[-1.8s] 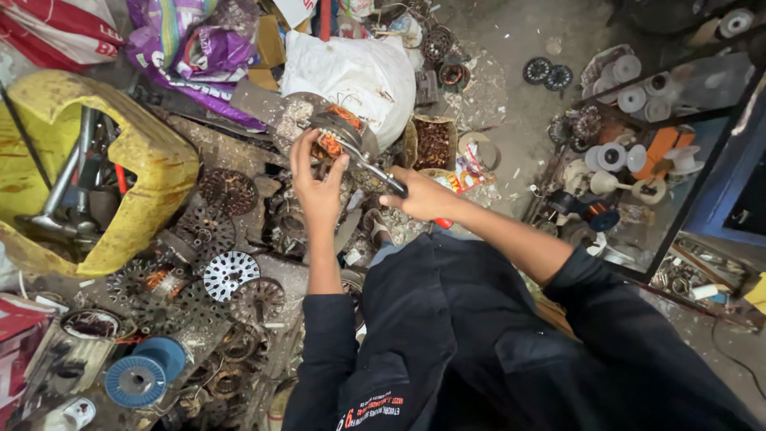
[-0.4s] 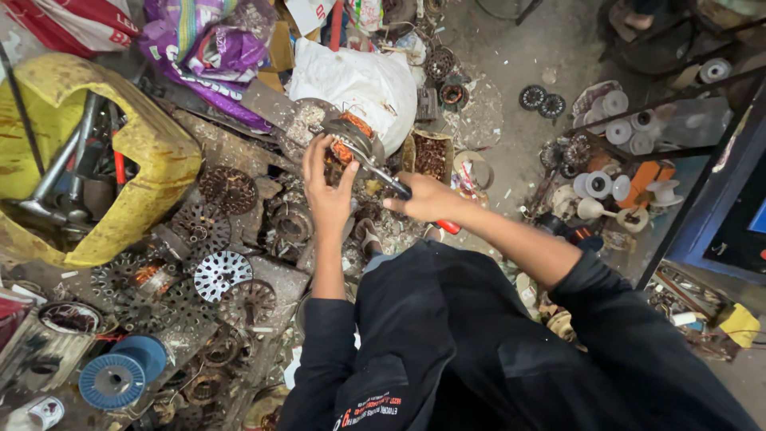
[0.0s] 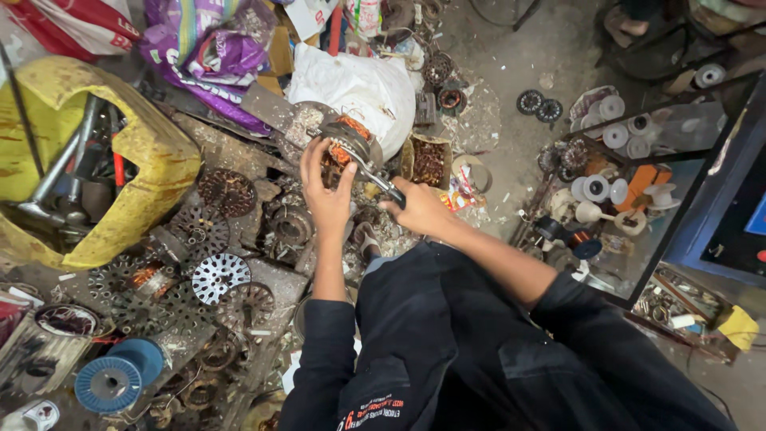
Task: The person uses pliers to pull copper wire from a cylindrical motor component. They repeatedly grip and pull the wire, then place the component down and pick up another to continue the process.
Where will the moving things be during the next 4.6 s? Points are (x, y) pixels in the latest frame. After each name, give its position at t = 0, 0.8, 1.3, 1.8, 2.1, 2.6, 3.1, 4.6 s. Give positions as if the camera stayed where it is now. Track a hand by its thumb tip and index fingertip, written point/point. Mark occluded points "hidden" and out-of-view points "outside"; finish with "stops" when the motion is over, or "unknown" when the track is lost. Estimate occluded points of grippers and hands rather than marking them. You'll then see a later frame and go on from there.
cutting pliers with red and black handles: (388, 189) (388, 186) (397, 184) (388, 186) (396, 184) (391, 184) (415, 197) (409, 207)
left hand: (354, 165)/(328, 141) (345, 165)/(337, 166) (348, 166)/(340, 165) (349, 166)/(340, 163) (350, 167)/(341, 162) (352, 170)/(342, 164) (341, 160)/(335, 155) (332, 157)/(328, 151)
right hand: (382, 205)/(392, 192) (381, 204)/(393, 192) (390, 208)/(397, 196) (385, 203)/(398, 190) (388, 207)/(397, 202) (387, 199)/(397, 184) (409, 222)/(416, 208) (404, 230)/(406, 203)

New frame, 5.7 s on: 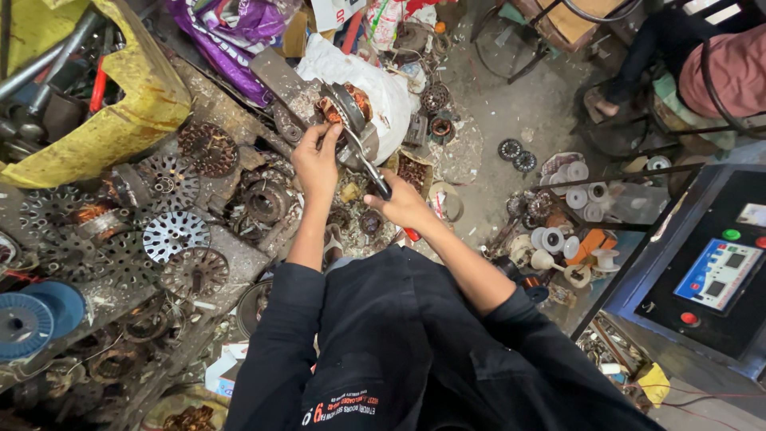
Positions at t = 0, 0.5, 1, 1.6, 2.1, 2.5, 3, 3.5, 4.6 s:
cutting pliers with red and black handles: (377, 180) (375, 167) (369, 168) (376, 166) (373, 172) (375, 164) stops
right hand: (368, 202)/(377, 178) (364, 186)/(374, 161) (364, 180)/(375, 157) (370, 184)/(381, 164) (364, 188)/(379, 164) (371, 183)/(383, 162) (372, 185)/(382, 157) (375, 177)/(387, 158) (373, 184)/(384, 165)

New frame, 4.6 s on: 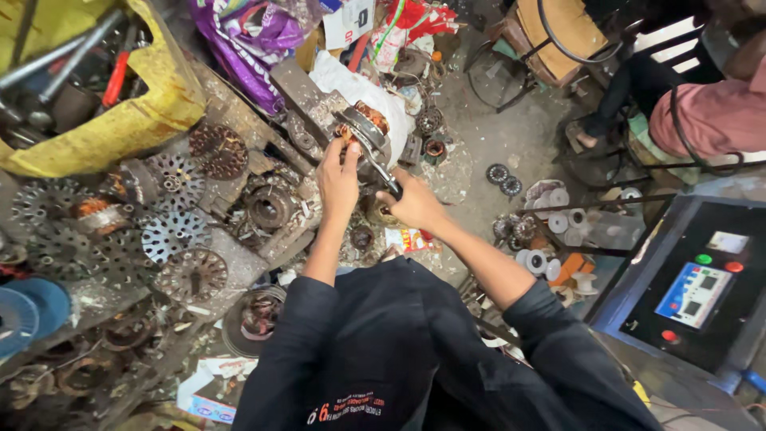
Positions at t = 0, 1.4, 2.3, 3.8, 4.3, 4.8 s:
cutting pliers with red and black handles: (387, 178) (383, 178) (408, 168) (453, 230) (482, 265) (512, 236)
motor stator with copper windings: (360, 127) (355, 129) (347, 132) (360, 129) (355, 136) (348, 136)
left hand: (354, 145)/(350, 143) (346, 145)/(345, 141) (331, 143)/(336, 141) (363, 136)/(359, 129) (350, 140)/(343, 137) (339, 142)/(335, 138)
right hand: (379, 196)/(389, 179) (378, 192)/(390, 175) (385, 189)/(408, 171) (440, 233)/(439, 231) (472, 261)/(470, 261) (517, 232)/(499, 233)

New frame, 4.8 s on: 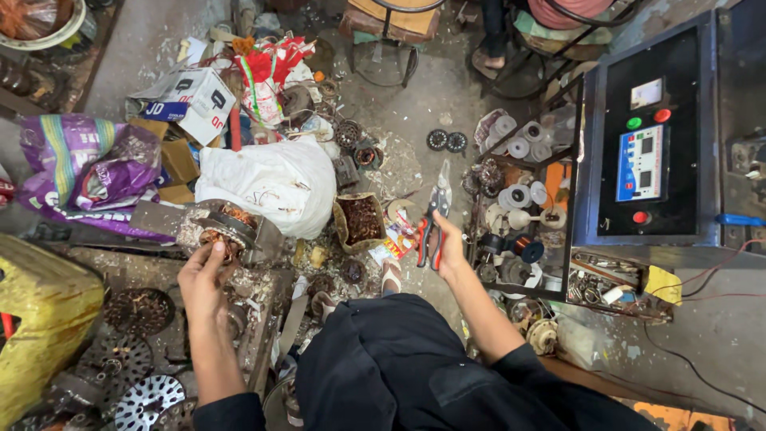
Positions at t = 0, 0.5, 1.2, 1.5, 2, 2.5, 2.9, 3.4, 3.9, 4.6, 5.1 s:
cutting pliers with red and black handles: (436, 215) (419, 223) (323, 261) (313, 268) (299, 257) (296, 243) (297, 247) (298, 245) (300, 232) (294, 224) (294, 218)
left hand: (219, 243)/(219, 239) (221, 241)/(221, 236) (234, 244)/(232, 240) (237, 243)/(233, 239) (241, 241)/(237, 241) (242, 244)/(238, 243) (243, 246)/(239, 243) (250, 250)/(246, 247) (239, 247)/(210, 240) (249, 247)/(217, 241) (257, 243)/(223, 240)
right hand: (437, 210)/(424, 219) (403, 231)/(403, 231) (329, 291)/(320, 276) (317, 294)/(310, 280) (295, 273)/(302, 269) (295, 271)/(310, 259) (299, 269)/(308, 254) (297, 265)/(311, 248) (292, 250)/(310, 249) (291, 245)/(312, 237) (299, 237)/(315, 217)

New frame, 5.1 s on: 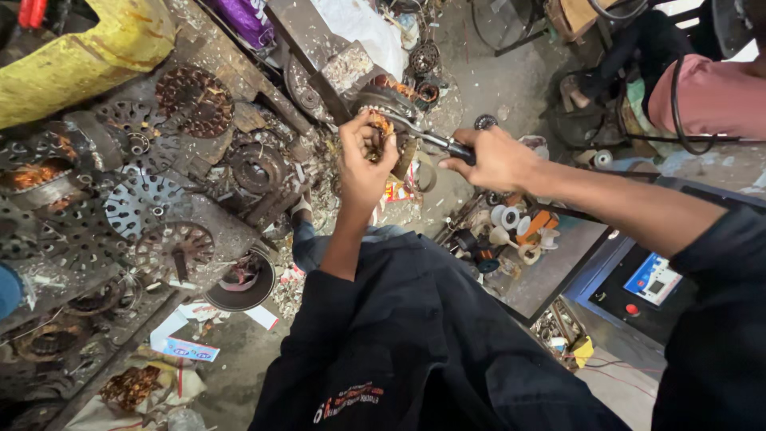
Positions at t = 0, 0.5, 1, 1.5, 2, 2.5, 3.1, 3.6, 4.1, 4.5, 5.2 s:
cutting pliers with red and black handles: (445, 144) (436, 168) (480, 226) (476, 199) (435, 89) (423, 80) (420, 84) (436, 94) (397, 198) (382, 181) (383, 166)
motor stator with copper windings: (385, 110) (386, 109) (376, 105) (368, 105) (383, 104) (371, 111) (372, 97) (374, 102) stops
left hand: (394, 141)/(366, 112) (392, 128)/(367, 100) (378, 121)/(351, 105) (365, 121)/(351, 98) (380, 131)/(369, 109) (359, 109)/(342, 81) (362, 116)/(345, 83) (364, 113)/(351, 82) (361, 110)/(353, 83) stops
right hand: (443, 167)/(458, 156) (431, 196)/(437, 176) (471, 228)/(469, 226) (456, 212)/(462, 201) (410, 92)/(416, 85) (394, 118)/(410, 82) (395, 119)/(411, 90) (414, 126)/(428, 96) (389, 221)/(391, 197) (373, 204)/(375, 174) (373, 187)/(377, 156)

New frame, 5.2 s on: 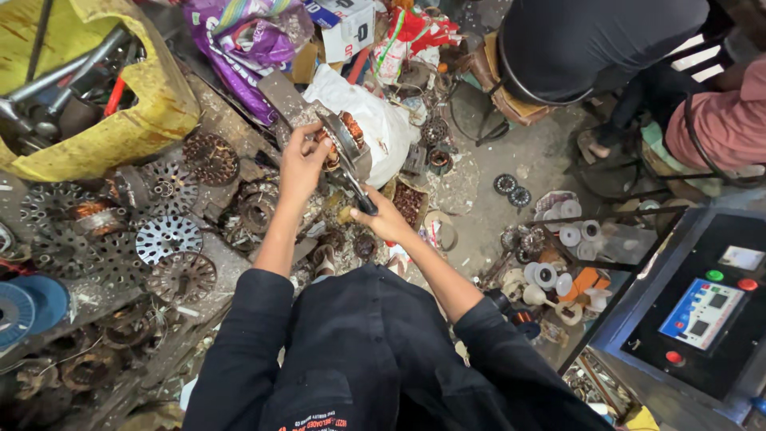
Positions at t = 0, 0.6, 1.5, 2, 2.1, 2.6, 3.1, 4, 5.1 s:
left hand: (329, 142)/(322, 126) (333, 142)/(325, 125) (333, 143)/(324, 127) (347, 146)/(325, 123) (348, 146)/(327, 122) (346, 150)/(328, 125) (342, 146)/(322, 126) (336, 149)/(321, 127) (337, 154)/(323, 129)
right hand: (351, 212)/(356, 186) (350, 208)/(357, 196) (353, 207)/(361, 193) (353, 208)/(355, 194) (353, 209)/(353, 197) (356, 212)/(351, 205) (354, 209)/(351, 198) (355, 207)/(352, 196) (352, 203)/(360, 200)

